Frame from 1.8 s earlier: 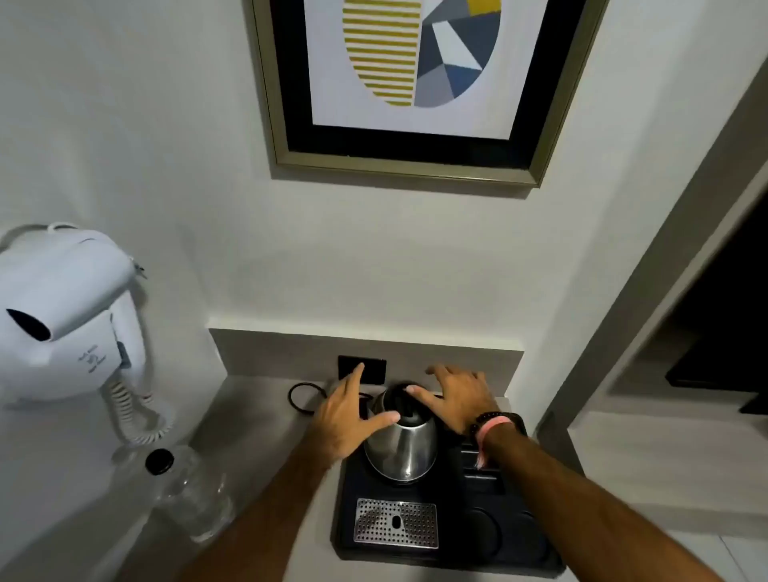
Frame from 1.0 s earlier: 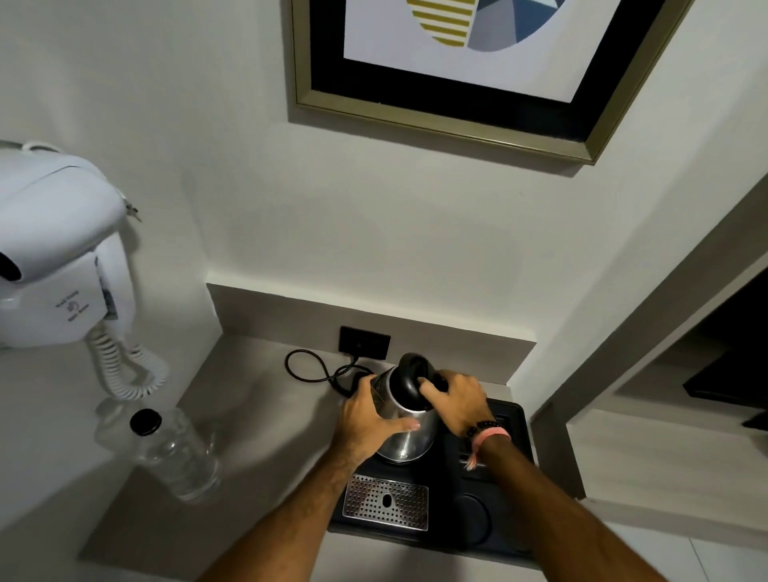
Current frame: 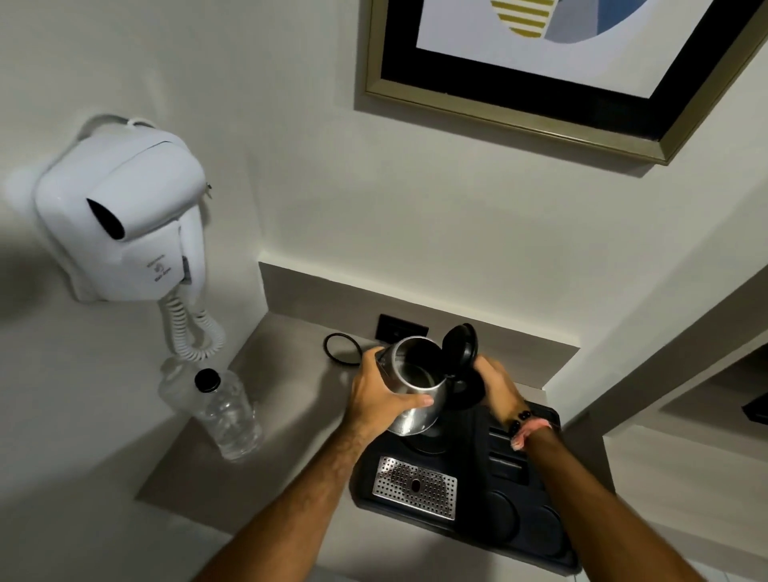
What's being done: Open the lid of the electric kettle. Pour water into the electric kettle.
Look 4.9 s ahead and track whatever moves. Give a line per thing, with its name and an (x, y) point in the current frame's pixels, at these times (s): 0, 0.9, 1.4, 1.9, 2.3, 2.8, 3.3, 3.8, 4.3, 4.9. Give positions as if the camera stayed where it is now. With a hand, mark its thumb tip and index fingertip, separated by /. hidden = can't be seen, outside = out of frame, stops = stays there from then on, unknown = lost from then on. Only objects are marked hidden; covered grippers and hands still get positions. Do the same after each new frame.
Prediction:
stainless steel electric kettle with black lid: (415, 389) (322, 405) stops
clear water bottle: (227, 415) (227, 415) (227, 415) (227, 415) (227, 415) (227, 415) (222, 415) (246, 415) (236, 427) (237, 429)
black bottle cap: (206, 380) (206, 380) (205, 379) (203, 378) (200, 372) (280, 465) stops
left hand: (434, 404)/(388, 352) (326, 414)/(288, 378) (242, 379)/(238, 374) (211, 384)/(208, 374) (218, 369)/(195, 371) (287, 470)/(278, 457) (265, 425)/(209, 414) (270, 418)/(242, 378) (257, 440)/(259, 387) (262, 441)/(265, 385)
right hand: (465, 349)/(447, 359) (350, 363)/(346, 372) (350, 364)/(359, 343) stops

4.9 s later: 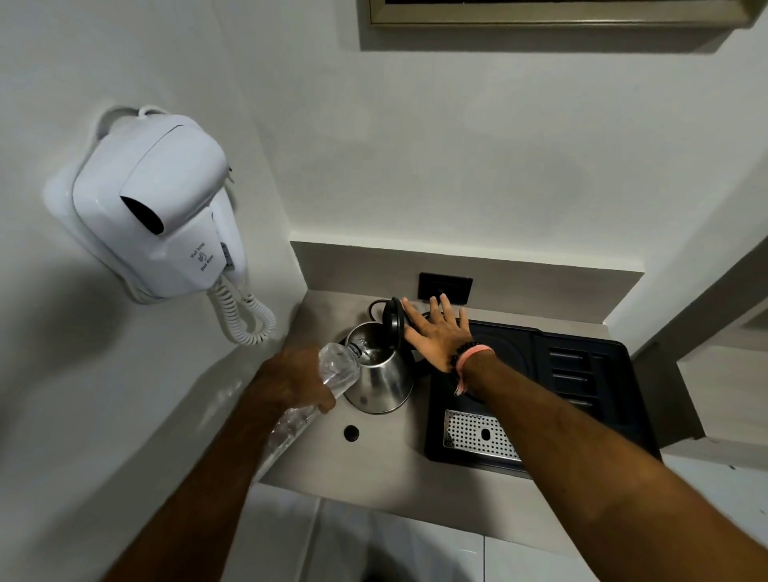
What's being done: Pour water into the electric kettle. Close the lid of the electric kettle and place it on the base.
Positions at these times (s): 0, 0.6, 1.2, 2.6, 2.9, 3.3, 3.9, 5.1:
black bottle cap: (350, 433) (350, 433) (350, 433) (351, 435) (351, 435) (301, 354) (275, 356) (274, 359)
left hand: (331, 410)/(322, 358) (330, 413)/(320, 364) (334, 407)/(317, 356) (362, 442)/(351, 425) (355, 438)/(353, 430) (308, 355)/(300, 343) (290, 357)/(278, 355) (394, 361)/(350, 323)
right hand: (404, 328)/(407, 299) (402, 327)/(406, 301) (402, 327)/(406, 302) (402, 329)/(408, 305) (402, 329)/(408, 307) (401, 332)/(407, 308) (403, 334)/(406, 306) (403, 345)/(413, 308)

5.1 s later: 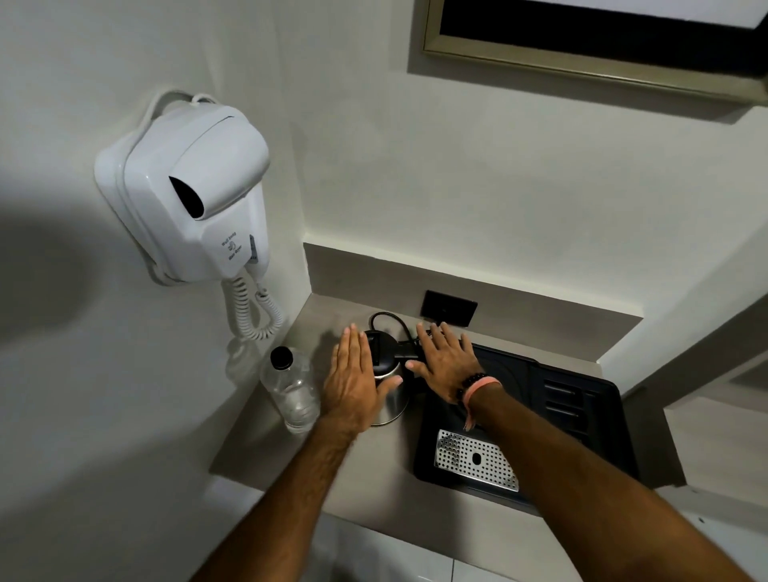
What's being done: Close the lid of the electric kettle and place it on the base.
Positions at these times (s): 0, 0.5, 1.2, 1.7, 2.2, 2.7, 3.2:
stainless steel electric kettle with black lid: (380, 377) (381, 378) (424, 354) (504, 372) (515, 378) stops
left hand: (399, 374)/(358, 331) (407, 386)/(350, 330) (446, 368)/(400, 304) (531, 387)/(486, 313) (538, 395)/(494, 319) (525, 381)/(476, 308) (485, 377)/(455, 326)
right hand: (408, 359)/(420, 324) (408, 371)/(412, 340) (457, 351)/(462, 335) (540, 373)/(546, 357) (553, 379)/(556, 361) (557, 389)/(587, 356) (552, 397)/(576, 362)

